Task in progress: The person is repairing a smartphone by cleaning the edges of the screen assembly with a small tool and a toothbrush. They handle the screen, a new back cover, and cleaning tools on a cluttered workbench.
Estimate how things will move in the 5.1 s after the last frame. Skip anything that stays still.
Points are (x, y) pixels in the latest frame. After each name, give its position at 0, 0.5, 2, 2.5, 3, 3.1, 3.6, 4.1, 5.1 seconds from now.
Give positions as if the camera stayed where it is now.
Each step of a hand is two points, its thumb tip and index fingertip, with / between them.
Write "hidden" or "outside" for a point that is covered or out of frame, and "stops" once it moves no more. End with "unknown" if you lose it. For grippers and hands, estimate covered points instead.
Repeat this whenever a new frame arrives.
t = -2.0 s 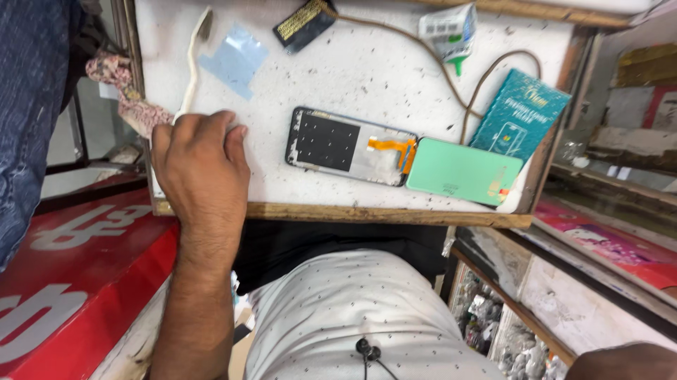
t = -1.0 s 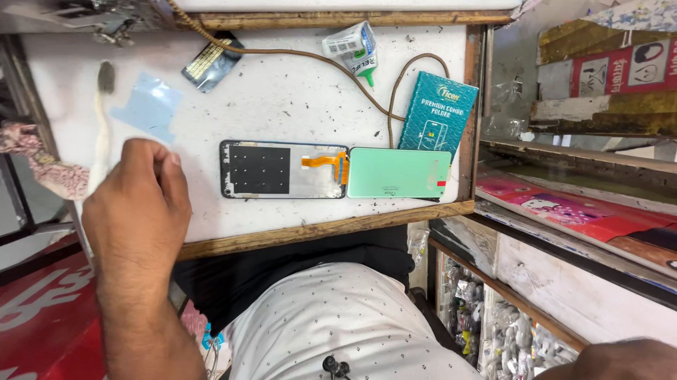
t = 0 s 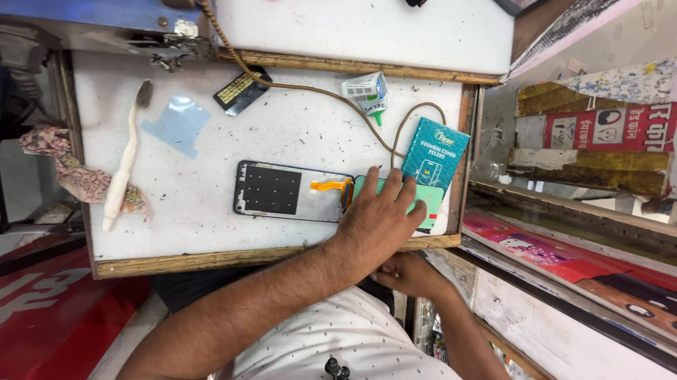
white toothbrush: (127, 156) (127, 156) (127, 156) (127, 156) (127, 156) (127, 156) (279, 220) (219, 222) (100, 151)
green-backed phone screen: (400, 203) (410, 221) (274, 210) (373, 246) (407, 218) (408, 218) (399, 206) stops
left hand: (401, 223)/(414, 203) (389, 251)/(423, 195) (265, 224)/(248, 171) (349, 318)/(325, 232) (164, 222)/(128, 198) (152, 219)/(122, 194) (272, 240)/(270, 218) (222, 238)/(217, 216) (259, 156)/(243, 147)
right hand: (377, 282)/(378, 275) (364, 241)/(375, 209) (369, 270)/(369, 242) (344, 254)/(391, 190) (391, 247)/(427, 184) (404, 245)/(437, 185) (469, 205)/(477, 182) (461, 202)/(467, 191) (321, 258)/(311, 253)

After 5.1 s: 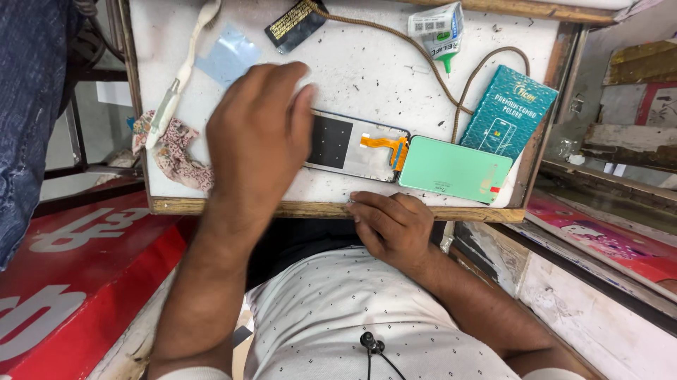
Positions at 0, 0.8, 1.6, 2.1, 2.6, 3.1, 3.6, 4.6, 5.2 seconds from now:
pink floral cloth: (171, 153) (184, 157) (311, 252) (335, 202) (351, 113) (376, 118) (398, 123) (346, 108) (334, 102)
left hand: (313, 90)/(298, 77) (181, 166)/(153, 141) (318, 261)/(300, 250) (325, 170)/(331, 159) (348, 121)/(353, 109) (383, 122)/(388, 115) (392, 124)/(393, 117) (342, 111)/(342, 107) (336, 109)/(336, 102)
right hand: (361, 214)/(351, 206) (368, 213)/(353, 209) (320, 257)/(312, 242) (333, 233)/(334, 221) (328, 221)/(323, 199) (331, 215)/(328, 195) stops

